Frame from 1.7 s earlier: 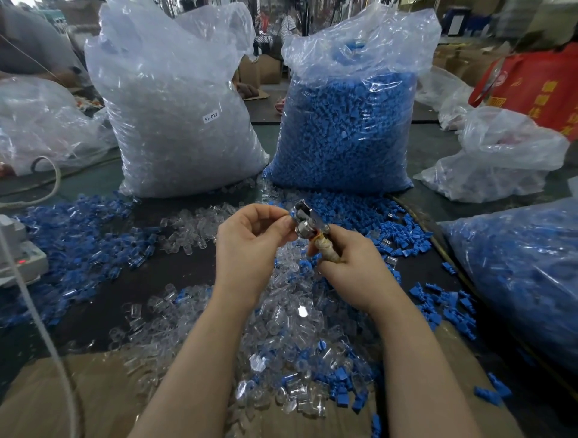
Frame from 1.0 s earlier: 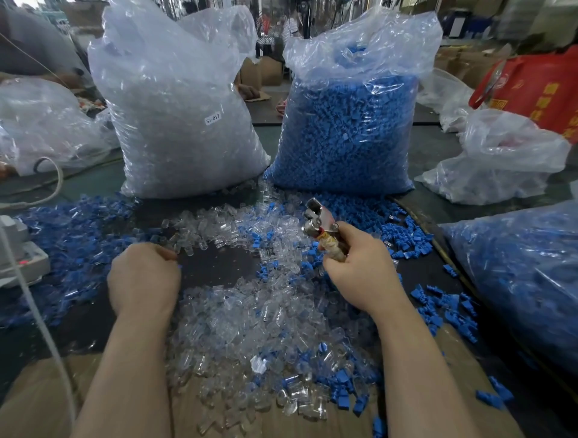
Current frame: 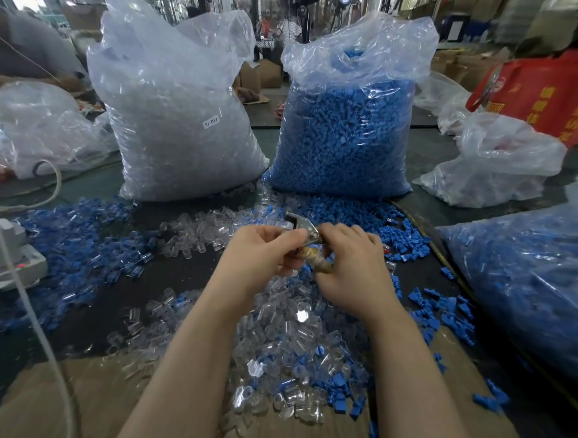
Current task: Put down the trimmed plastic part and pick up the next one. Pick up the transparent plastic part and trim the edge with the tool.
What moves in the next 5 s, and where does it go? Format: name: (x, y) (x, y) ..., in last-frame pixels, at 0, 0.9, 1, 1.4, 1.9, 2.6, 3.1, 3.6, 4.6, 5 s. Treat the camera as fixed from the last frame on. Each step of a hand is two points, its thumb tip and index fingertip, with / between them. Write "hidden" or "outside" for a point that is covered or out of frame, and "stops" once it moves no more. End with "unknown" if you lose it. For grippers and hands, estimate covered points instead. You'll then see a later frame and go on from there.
metal cutting pliers with yellowish taped handles: (309, 247) (345, 235) (341, 230) (309, 254) (312, 247) (323, 215) (327, 203) stops
small clear plastic part with blue insert: hidden hidden hidden hidden hidden (277, 252) (286, 233) (290, 235) (294, 231) (301, 226)
left hand: (304, 231)/(305, 248) (281, 265)/(272, 246) (281, 265)/(271, 246) (281, 265)/(270, 248) (273, 262)/(269, 252) (274, 248)/(278, 253) (286, 236)/(281, 234) (289, 237)/(285, 235) (293, 232)/(286, 225) (302, 234)/(295, 231)
right hand: (320, 268)/(314, 247) (360, 260)/(364, 263) (350, 254)/(357, 261) (327, 275)/(333, 274) (326, 270)/(331, 267) (316, 241)/(324, 247) (312, 234)/(317, 241) (309, 231)/(310, 232) (304, 231)/(307, 232) (307, 228)/(314, 234)

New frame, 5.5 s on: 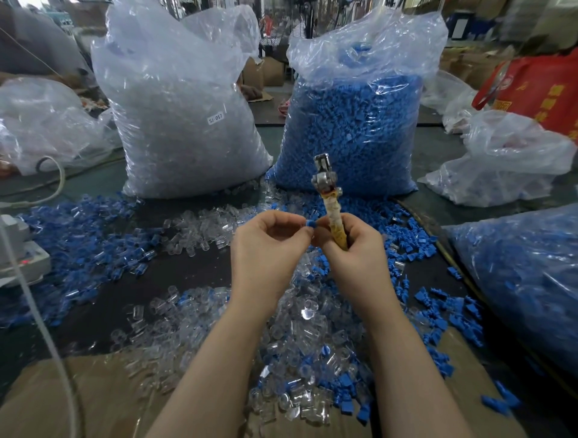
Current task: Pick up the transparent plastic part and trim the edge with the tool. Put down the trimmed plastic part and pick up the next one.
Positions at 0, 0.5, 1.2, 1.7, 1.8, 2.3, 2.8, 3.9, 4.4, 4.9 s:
metal cutting pliers with yellowish taped handles: (330, 199) (317, 224) (310, 233) (316, 225) (320, 226) (333, 218) (335, 227) (321, 213) (328, 210) (335, 206)
small clear plastic part with blue insert: (309, 224) (288, 213) (283, 211) (243, 222) hidden hidden hidden hidden hidden hidden
left hand: (310, 229)/(306, 224) (286, 216)/(284, 213) (280, 217)/(280, 212) (244, 225)/(241, 222) (214, 238)/(216, 237) (178, 251)/(182, 252) (217, 251)/(221, 248) (295, 237)/(297, 240) (294, 265)/(289, 261) (300, 256)/(306, 234)
right hand: (314, 228)/(313, 231) (317, 262)/(320, 254) (320, 274)/(317, 263) (316, 258)/(326, 252) (316, 251)/(326, 244) (335, 241)/(339, 244) (338, 253)/(349, 260) (308, 240)/(311, 249) (317, 232)/(324, 248) (320, 230)/(326, 244)

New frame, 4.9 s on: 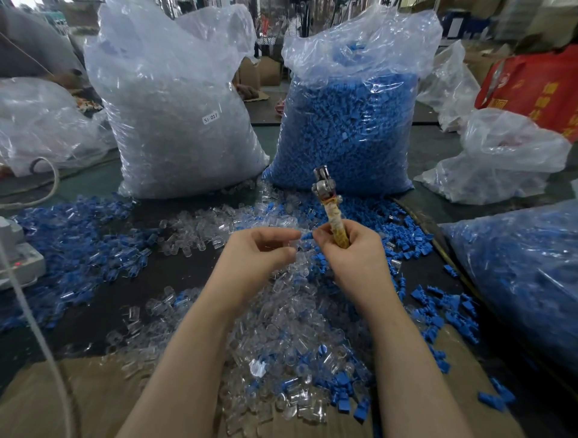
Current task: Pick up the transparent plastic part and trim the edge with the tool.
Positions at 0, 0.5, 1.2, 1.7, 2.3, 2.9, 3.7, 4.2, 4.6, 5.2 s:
metal cutting pliers with yellowish taped handles: (330, 204) (328, 204) (328, 201) (327, 201) (325, 201) (318, 212) (303, 233) (303, 234) (299, 234) (322, 231)
small clear plastic part with blue insert: (295, 243) (291, 237) (286, 232) (300, 232) (305, 229) (288, 220) (275, 213) (276, 213) (275, 215) hidden
left hand: (295, 255)/(301, 233) (302, 244)/(287, 234) (286, 233)/(280, 234) (299, 236)/(293, 233) (305, 237)/(301, 234) (285, 224)/(284, 222) (271, 216)/(272, 213) (272, 218)/(274, 214) (270, 218)/(272, 215) (149, 267)/(161, 259)
right hand: (315, 229)/(321, 243) (313, 228)/(320, 242) (309, 225)/(316, 240) (310, 223)/(318, 236) (309, 223)/(318, 239) (305, 244)/(306, 242) (303, 268)/(303, 257) (314, 271)/(305, 264) (313, 271)/(305, 264) (326, 245)/(336, 236)

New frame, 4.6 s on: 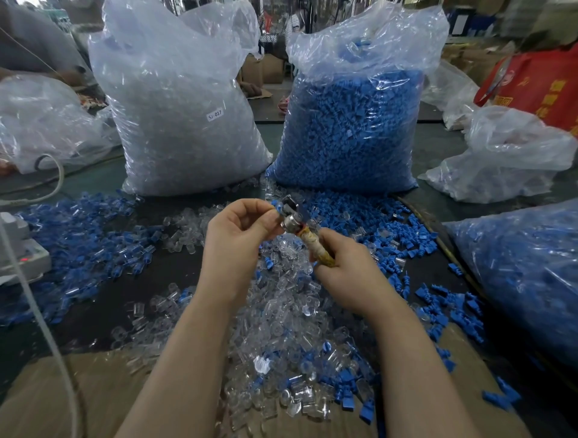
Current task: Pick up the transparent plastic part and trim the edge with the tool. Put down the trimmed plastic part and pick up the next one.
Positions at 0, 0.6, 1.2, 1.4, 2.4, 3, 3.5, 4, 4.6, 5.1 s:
metal cutting pliers with yellowish taped handles: (304, 231) (326, 228) (341, 215) (335, 217) (316, 214) (316, 217) (318, 216) (337, 202) (334, 202) (331, 203)
left hand: (275, 215)/(277, 212) (154, 264)/(166, 256) (164, 262)/(154, 253) (222, 242)/(226, 238) (294, 234)/(305, 230) (258, 265)/(258, 263) (264, 266)/(277, 263) (298, 236)/(289, 224) (297, 239)/(292, 218) (301, 230)/(295, 228)
right hand: (317, 269)/(310, 261) (330, 243)/(340, 234) (343, 234)/(347, 235) (337, 236)/(345, 245) (304, 236)/(308, 238) (315, 241)/(312, 240) (314, 236)/(320, 235) (320, 224)/(324, 231) (317, 221)/(324, 231) (314, 222)/(323, 232)

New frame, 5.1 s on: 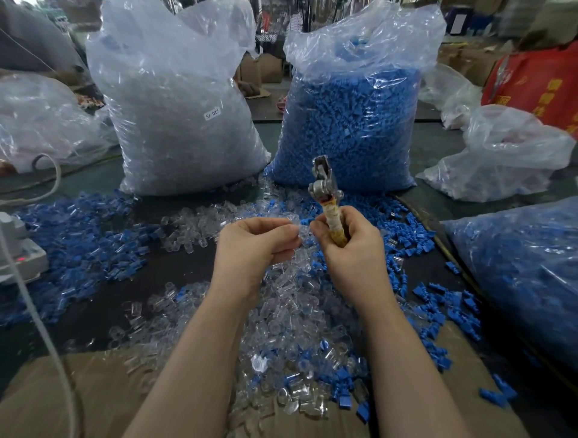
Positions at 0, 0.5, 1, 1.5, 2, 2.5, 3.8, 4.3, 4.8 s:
metal cutting pliers with yellowish taped handles: (329, 201) (329, 200) (321, 206) (310, 227) (309, 230) (306, 230) (325, 230) (316, 249) (323, 233)
small clear plastic part with blue insert: (299, 227) (309, 220) (302, 220) (283, 208) (285, 212) (278, 209) hidden hidden hidden
left hand: (298, 229)/(293, 227) (306, 227)/(305, 225) (299, 223)/(297, 222) (278, 211)/(278, 210) (279, 216)/(280, 214) (273, 215)/(273, 212) (248, 251)/(255, 253) (284, 261)/(284, 253) (296, 268)/(301, 252)
right hand: (311, 221)/(320, 231) (312, 221)/(319, 230) (312, 232)/(312, 236) (306, 255)/(312, 250) (314, 263)/(312, 259) (314, 262)/(309, 256) (331, 249)/(337, 255) (327, 267)/(336, 260) (329, 254)/(337, 251)

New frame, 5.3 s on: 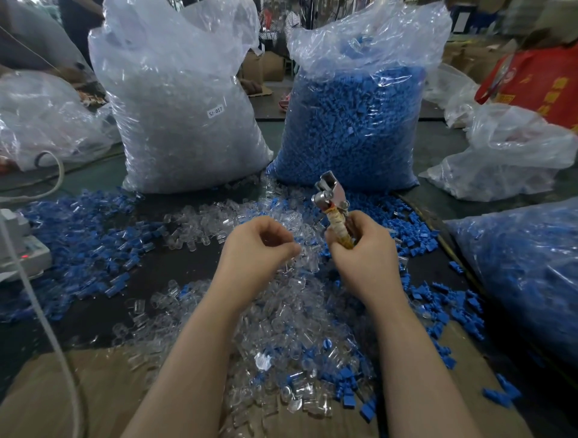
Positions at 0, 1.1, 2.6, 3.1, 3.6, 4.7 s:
metal cutting pliers with yellowish taped handles: (334, 210) (336, 202) (313, 232) (314, 232) (324, 227) (332, 244)
small clear plastic part with blue insert: (296, 241) (313, 220) (288, 212) (270, 212) hidden hidden
left hand: (299, 245)/(292, 239) (310, 226)/(308, 223) (285, 218)/(284, 213) (264, 215)/(263, 213) (158, 248)/(157, 245) (272, 257)/(276, 250)
right hand: (327, 233)/(334, 236) (317, 220)/(325, 227) (321, 262)/(313, 256) (324, 262)/(316, 252) (326, 251)/(324, 243) (340, 255)/(350, 256)

